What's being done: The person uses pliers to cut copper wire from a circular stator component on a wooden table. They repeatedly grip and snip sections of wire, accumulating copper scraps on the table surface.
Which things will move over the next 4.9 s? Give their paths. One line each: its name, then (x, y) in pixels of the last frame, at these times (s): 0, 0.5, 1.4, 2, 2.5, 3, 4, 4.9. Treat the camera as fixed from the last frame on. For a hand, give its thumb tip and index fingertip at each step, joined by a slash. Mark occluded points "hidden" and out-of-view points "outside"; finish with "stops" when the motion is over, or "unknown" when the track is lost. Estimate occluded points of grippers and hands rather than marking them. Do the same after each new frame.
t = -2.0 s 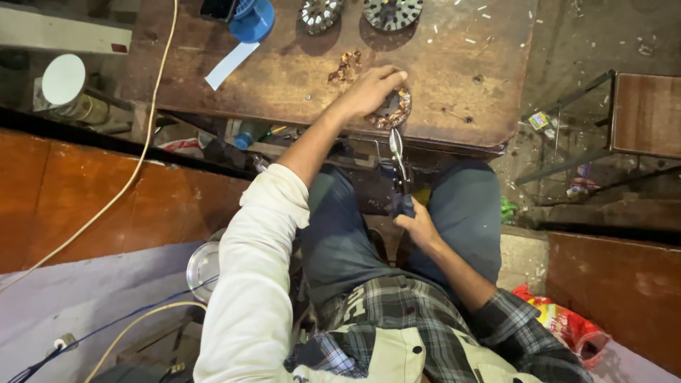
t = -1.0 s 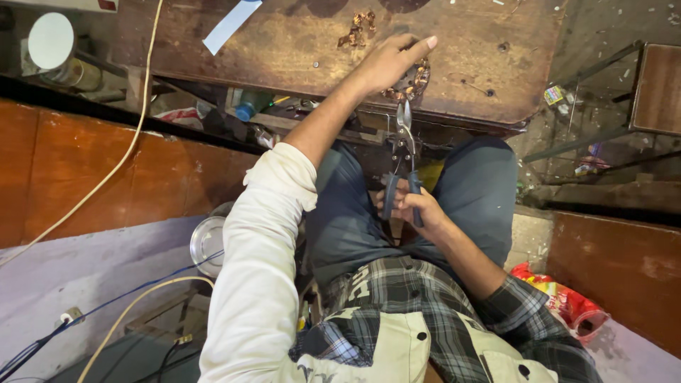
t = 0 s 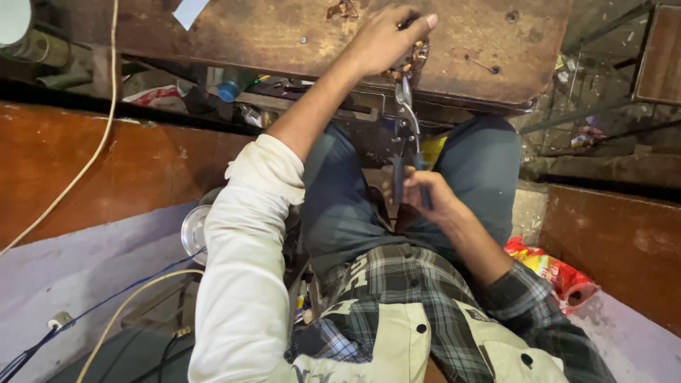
left hand: (431, 20)/(418, 18) (431, 24)/(421, 16) (430, 23)/(421, 14) (431, 37)/(418, 18) (425, 21)/(409, 8) (406, 5)/(398, 5) (421, 16)/(410, 8) (416, 12)/(401, 16)
right hand: (413, 184)/(391, 172) (412, 183)/(389, 173) (397, 194)/(372, 178) (424, 174)/(409, 172) (401, 175)/(390, 168) (402, 196)/(382, 173) (392, 177)/(369, 161) (411, 175)/(366, 160)

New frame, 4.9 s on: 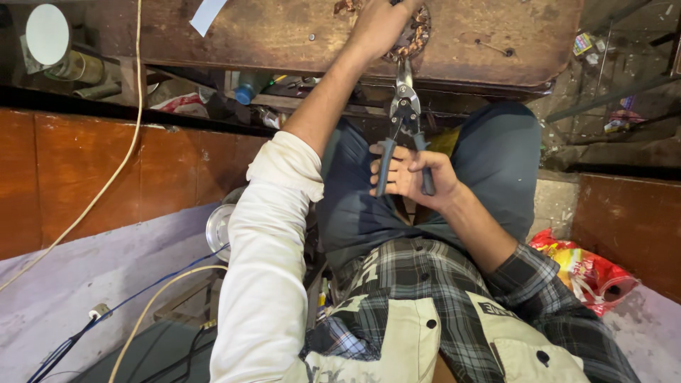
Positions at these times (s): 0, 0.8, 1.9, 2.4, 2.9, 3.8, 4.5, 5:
metal cutting pliers with blue-grey handles: (404, 109) (403, 111) (406, 110) (409, 108) (400, 117) (392, 107) (395, 108) (387, 102)
round stator with copper windings: (405, 33) (408, 33) (404, 37) (403, 35) (403, 34) (402, 32) (396, 22) (402, 21)
left hand: outside/(405, 1) outside/(413, 8) (420, 14)/(414, 28) (415, 2)/(406, 9) unknown
right hand: (416, 164)/(372, 150) (386, 158)/(386, 162) (410, 159)/(383, 155) (402, 145)/(407, 139) (405, 170)/(379, 155) (383, 145)/(361, 142) (393, 157)/(366, 142) (392, 144)/(360, 133)

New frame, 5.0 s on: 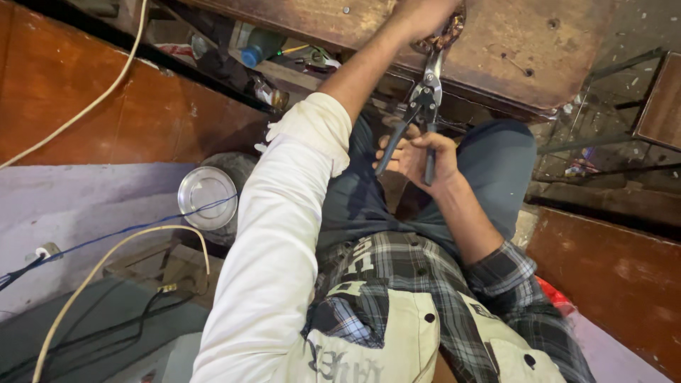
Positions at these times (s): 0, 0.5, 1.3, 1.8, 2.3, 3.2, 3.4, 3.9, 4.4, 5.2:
metal cutting pliers with blue-grey handles: (426, 98) (428, 94) (431, 102) (438, 96) (430, 101) (424, 115) (423, 114) (434, 111) (429, 110) (439, 109)
left hand: outside (471, 4)/(464, 21) unknown
right hand: (421, 140)/(388, 123) (414, 133)/(396, 125) (419, 143)/(395, 124) (433, 138)/(399, 117) (405, 140)/(401, 130) (404, 160)/(406, 143) (404, 160)/(404, 143) (416, 162)/(407, 133) (421, 158)/(398, 134) (434, 153)/(415, 143)

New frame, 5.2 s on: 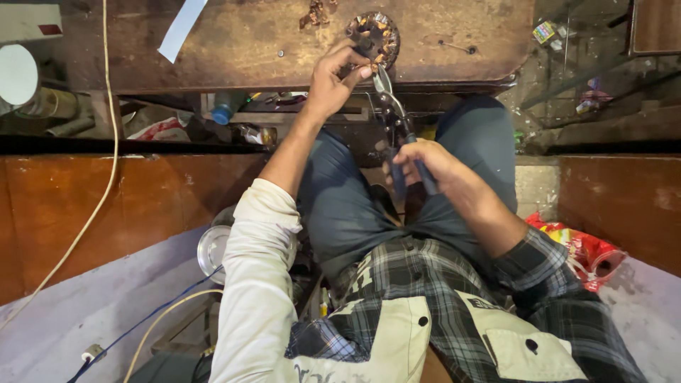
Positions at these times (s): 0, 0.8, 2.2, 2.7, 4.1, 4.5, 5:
round stator with copper windings: (372, 40) (373, 41) (371, 40) (367, 41) (382, 37) stops
left hand: (370, 73)/(366, 63) (368, 74)/(365, 61) (365, 74)/(363, 60) (361, 71)/(360, 59) (395, 71)/outside (396, 74)/(374, 9) (397, 73)/(374, 11)
right hand: (401, 157)/(384, 152) (391, 158)/(379, 143) (390, 154)/(371, 142) (381, 148)/(376, 143) (398, 170)/(382, 149) (404, 164)/(371, 149) (398, 161)/(360, 145)

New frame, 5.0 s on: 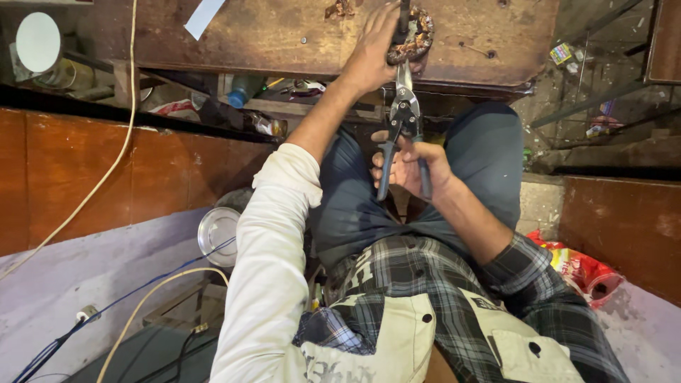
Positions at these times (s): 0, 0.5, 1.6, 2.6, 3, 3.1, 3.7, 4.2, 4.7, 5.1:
left hand: (416, 72)/(400, 6) (416, 68)/(400, 10) (400, 61)/(390, 32) (399, 49)/(397, 44) (399, 49)/(396, 46) (397, 51)/(396, 46) (396, 47)/(394, 42) (403, 41)/(400, 42) (408, 37)/(401, 42) (403, 45)/(399, 47)
right hand: (412, 156)/(374, 138) (397, 150)/(375, 133) (405, 148)/(396, 128) (411, 165)/(392, 144) (408, 147)/(388, 133) (408, 143)/(389, 130) (403, 160)/(387, 140) (406, 153)/(377, 137) (403, 145)/(375, 130) (391, 140)/(385, 128)

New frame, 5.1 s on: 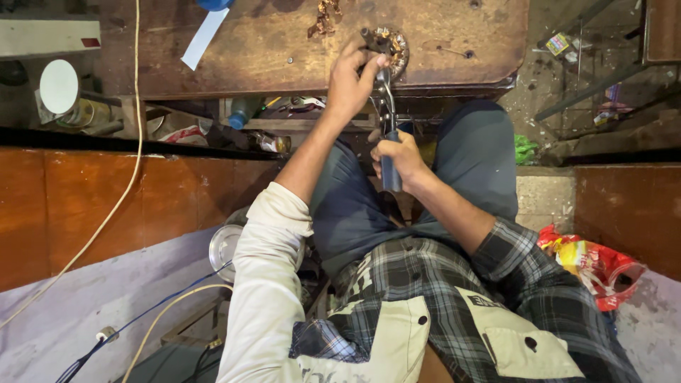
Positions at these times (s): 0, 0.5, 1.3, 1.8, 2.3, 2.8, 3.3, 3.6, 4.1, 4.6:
metal cutting pliers with blue-grey handles: (387, 115) (391, 126) (401, 105) (410, 103) (451, 95) (409, 131) (406, 126) (404, 126) (402, 124) (394, 123)
round stator with copper windings: (384, 52) (381, 55) (382, 57) (382, 57) (382, 57) (390, 64) (389, 62) stops
left hand: (380, 59)/(377, 60) (370, 64)/(370, 64) (324, 7)/(319, 5) (322, 21)/(308, 7) (372, 68)/(349, 21) (399, 51)/(397, 31) (400, 55)/(397, 35) (396, 51)/(398, 37) stops
right hand: (378, 150)/(372, 139) (391, 176)/(374, 152) (393, 151)/(388, 137) (401, 149)/(394, 126) (439, 143)/(430, 127) (414, 177)/(395, 155) (414, 169)/(389, 154) (406, 168)/(393, 153) (401, 164)/(388, 155) (391, 165)/(380, 159)

